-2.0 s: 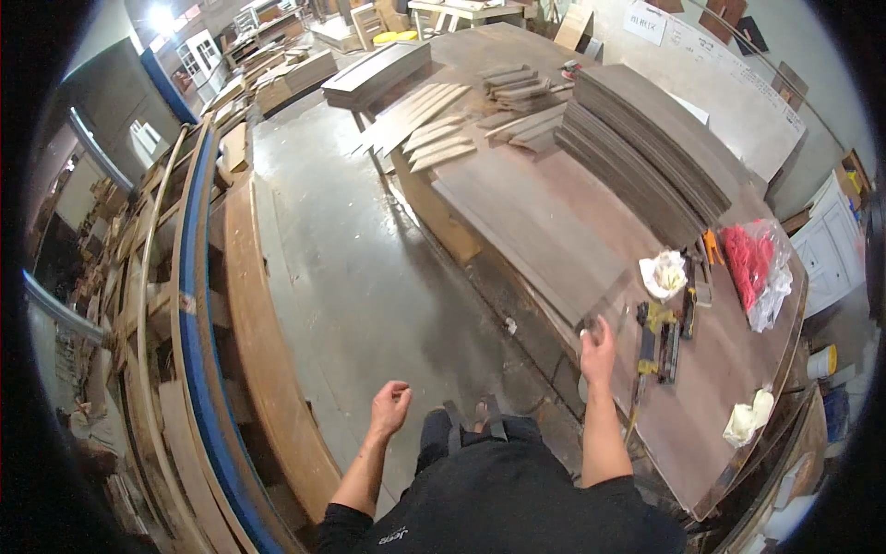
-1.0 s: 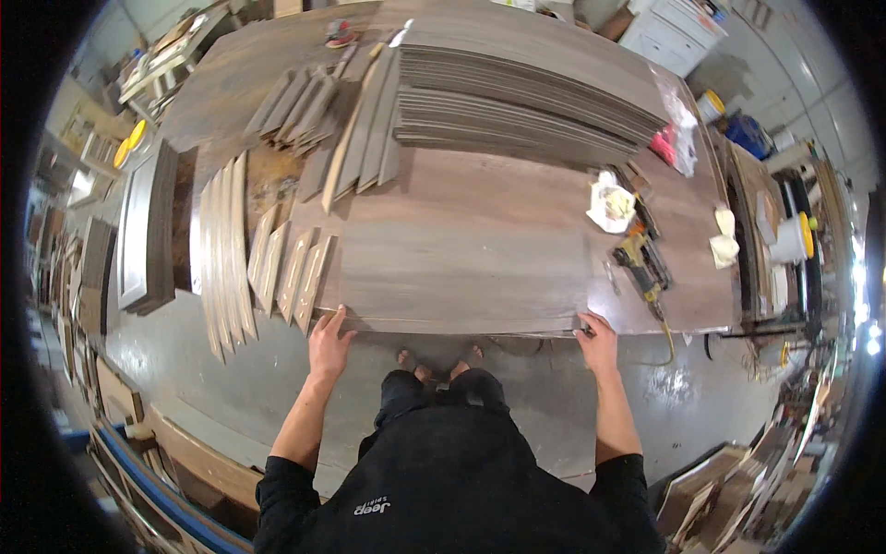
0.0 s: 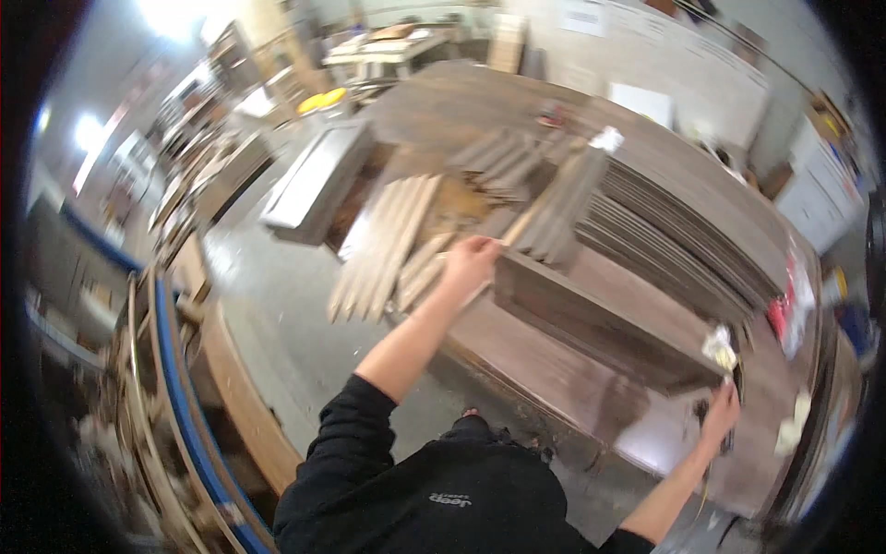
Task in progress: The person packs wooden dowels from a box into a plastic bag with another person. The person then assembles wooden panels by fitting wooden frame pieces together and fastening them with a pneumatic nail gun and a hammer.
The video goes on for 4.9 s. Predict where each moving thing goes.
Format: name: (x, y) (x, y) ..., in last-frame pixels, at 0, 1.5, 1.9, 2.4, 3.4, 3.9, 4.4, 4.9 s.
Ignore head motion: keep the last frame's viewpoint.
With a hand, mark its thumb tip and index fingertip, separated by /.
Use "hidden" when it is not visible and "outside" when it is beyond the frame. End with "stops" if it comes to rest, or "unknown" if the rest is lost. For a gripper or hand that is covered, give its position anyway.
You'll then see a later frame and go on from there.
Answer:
grey-brown framed wooden door panel: (602, 330) (597, 337) (578, 354) (570, 385) (367, 233) (468, 310) (561, 388) (595, 367)
left hand: (493, 244)/(491, 246) (480, 277)/(479, 267) (480, 306)/(480, 279) (453, 393)/(461, 370) (285, 267)/(301, 265) (359, 297)/(373, 300) (472, 340)/(483, 349) (503, 337)/(514, 317)
right hand: (725, 377)/(723, 374) (726, 391)/(721, 388) (639, 407)/(634, 399) (593, 400)/(569, 380) (437, 240)/(443, 245) (539, 360)/(541, 356) (610, 427)/(600, 425) (624, 416)/(613, 416)

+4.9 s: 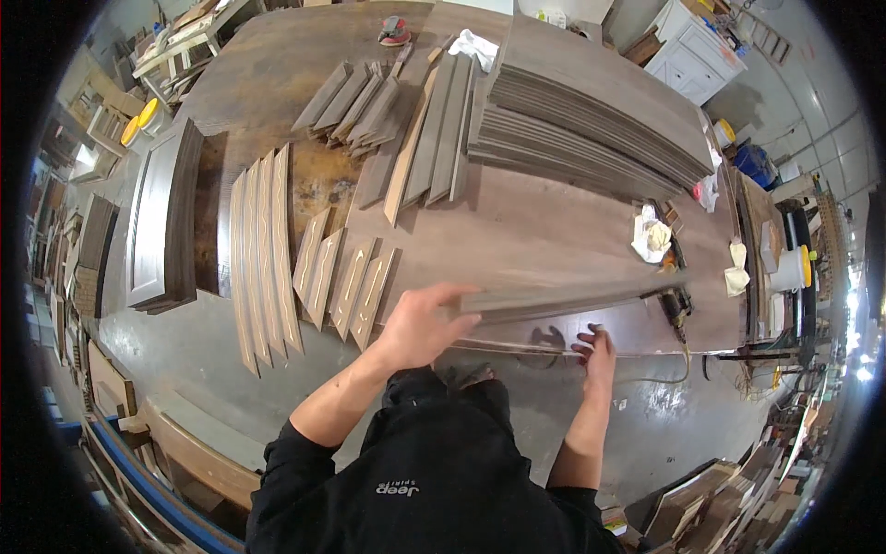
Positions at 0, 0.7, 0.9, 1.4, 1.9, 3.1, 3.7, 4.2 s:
grey-brown framed wooden door panel: (568, 301) (568, 304) (573, 309) (590, 313) (567, 306) (578, 273) (541, 305) (534, 312)
left hand: (471, 318)/(470, 289) (461, 317)/(467, 294) (455, 323)/(462, 299) (442, 326)/(447, 305) (432, 321)/(439, 293) (454, 266)/(453, 248) (455, 270)/(436, 250) (443, 268)/(426, 251)
right hand: (599, 326)/(586, 328) (673, 318)/(672, 310) (684, 307)/(693, 299) (700, 302)/(695, 295) (693, 296)/(691, 292) (694, 272)/(691, 270) (629, 313)/(642, 301) (626, 313)/(635, 305)

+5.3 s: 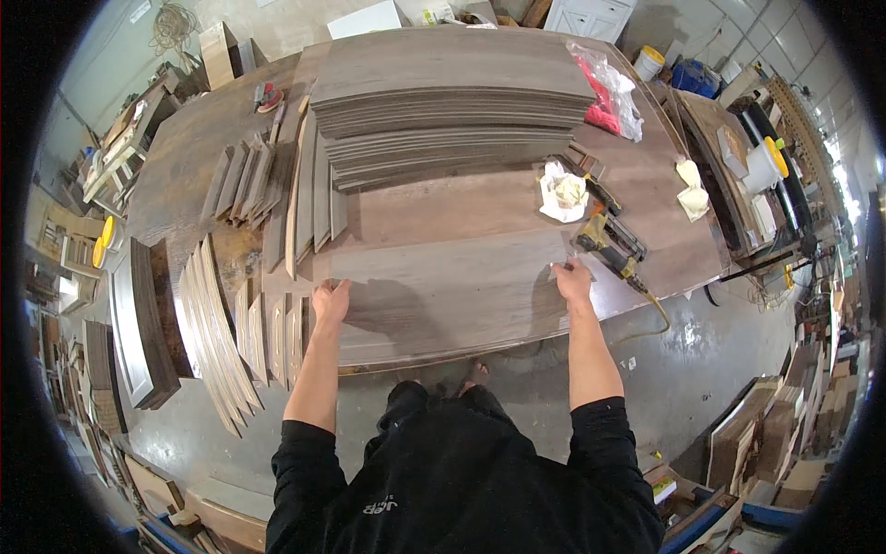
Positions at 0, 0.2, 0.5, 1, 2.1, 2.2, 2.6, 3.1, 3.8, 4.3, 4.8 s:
grey-brown framed wooden door panel: (450, 294) (449, 287) (455, 290) (454, 281) (485, 246) (487, 245) (481, 240) (472, 241) (450, 253) (464, 251) (455, 258)
hammer with black and yellow handle: (597, 188) (597, 188) (597, 188) (597, 188) (597, 188) (597, 188) (583, 174) (685, 207) (644, 213) (641, 229) (637, 243)
left hand: (343, 280)/(331, 280) (315, 274)/(316, 278) (300, 295)/(303, 295) (299, 295)/(297, 281) (464, 241)/(475, 227) (456, 242)/(467, 228) (457, 237)/(466, 223) (465, 238)/(474, 222) (423, 247)/(426, 230) (334, 242)/(311, 237) (294, 252)/(299, 260)
right hand: (555, 264)/(563, 260) (585, 258)/(584, 259) (610, 271)/(603, 277) (618, 264)/(612, 256) (619, 234)/(618, 230) (610, 214)/(612, 207) (591, 195)/(594, 187) (677, 208)/(663, 203) (641, 226)/(638, 222) (619, 211)/(611, 203) (616, 237)/(608, 241)

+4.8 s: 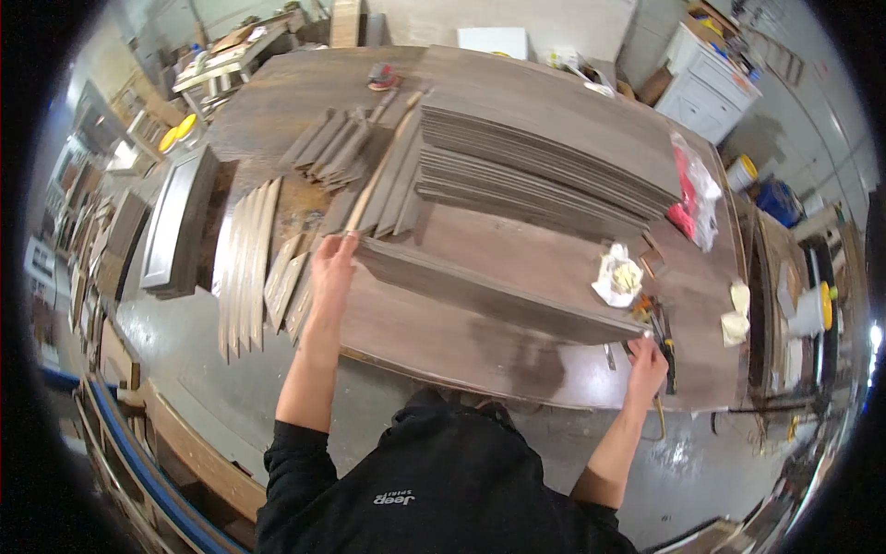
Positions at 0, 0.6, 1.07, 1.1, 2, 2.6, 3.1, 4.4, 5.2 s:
grey-brown framed wooden door panel: (496, 298) (497, 287) (476, 331) (474, 332) (474, 333) (485, 338) (476, 337) stops
yellow and black pneumatic nail gun: (642, 332) (642, 332) (642, 332) (642, 332) (642, 332) (642, 332) (642, 332) (642, 332) (621, 332)
left hand: (352, 231)/(353, 239) (357, 244)/(358, 243) (374, 292)/(363, 284) (374, 295)/(362, 283) (352, 356)/(355, 335) (433, 282)/(433, 266) (434, 281)/(429, 272) (552, 306)/(552, 300) (570, 307)/(561, 300)
right hand: (648, 334)/(640, 335) (615, 327)/(623, 323) (584, 344)/(594, 333) (583, 345)/(593, 333) (572, 406)/(579, 389) (582, 316)/(586, 304) (582, 312)/(584, 308) (621, 351)/(637, 328) (616, 325)/(616, 307)

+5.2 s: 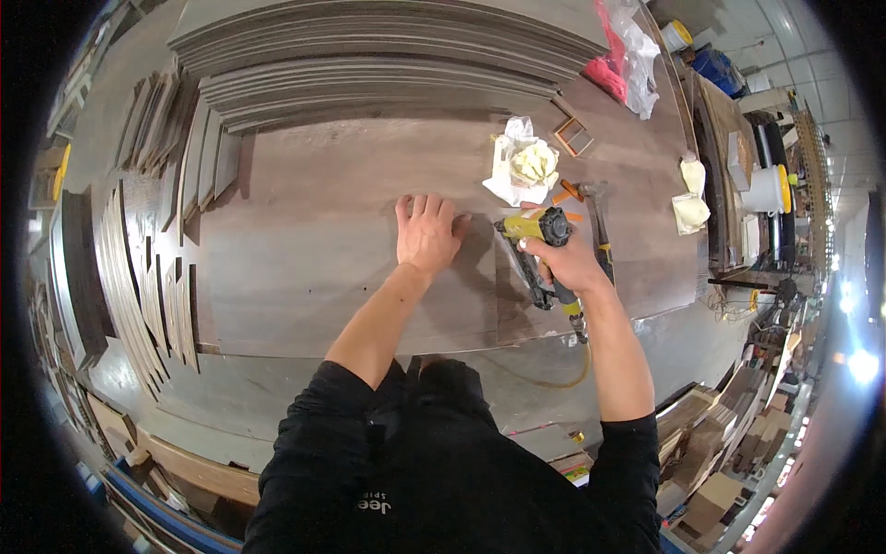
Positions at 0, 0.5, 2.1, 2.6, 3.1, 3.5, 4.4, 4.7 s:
yellow and black pneumatic nail gun: (537, 249) (533, 247) (589, 301) (572, 313) (544, 346) (537, 362) (529, 373) (524, 372)
left hand: (463, 217)/(449, 209) (463, 218)/(453, 211) (531, 335)/(533, 277) (549, 383)/(551, 318) (448, 345)/(455, 320) stops
right hand: (528, 241)/(526, 210) (521, 242)/(516, 211) (637, 314)/(620, 275) (626, 309)/(606, 276) (534, 355)/(530, 313) (524, 371)/(525, 332) (514, 383)/(517, 342) (507, 385)/(511, 341)

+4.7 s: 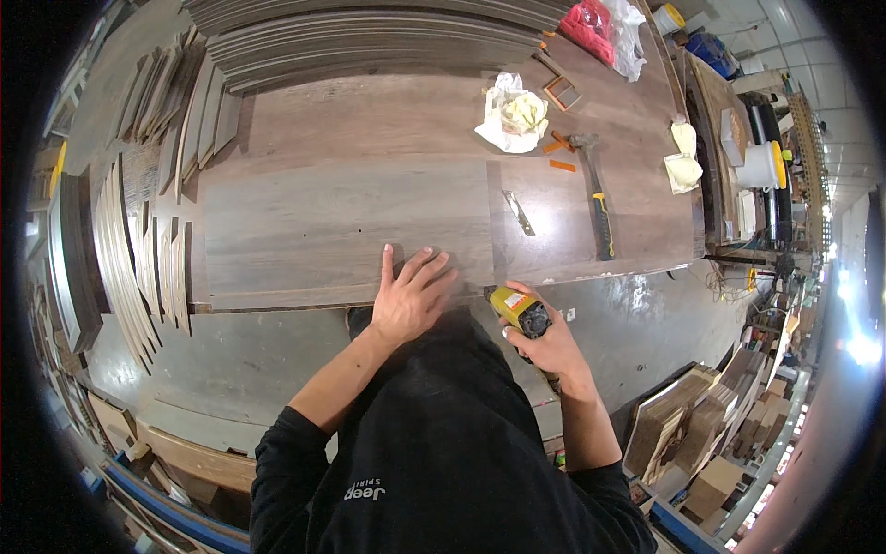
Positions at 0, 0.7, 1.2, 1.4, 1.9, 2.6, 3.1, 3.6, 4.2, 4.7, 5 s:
yellow and black pneumatic nail gun: (523, 317) (533, 266) (533, 255) (531, 235) (522, 234) (320, 289) (230, 287) (230, 253) (230, 240) (252, 197) (300, 192)
left hand: (443, 297)/(454, 271) (449, 293)/(453, 270) (448, 292)/(453, 270) (447, 293)/(454, 270) (442, 292)/(448, 271) (248, 295)/(226, 284) (240, 298)/(237, 300) (241, 291)/(234, 287) (235, 261)/(230, 263) (242, 230)/(227, 215) (267, 188)/(260, 172)
right hand: (506, 331)/(509, 286) (519, 271)/(516, 232) (515, 258)/(512, 219) (516, 235)/(509, 202) (509, 235)/(508, 196) (315, 303)/(299, 247) (223, 300)/(215, 260) (219, 265)/(220, 227) (218, 250)/(223, 213) (235, 204)/(244, 167) (281, 193)/(294, 155)

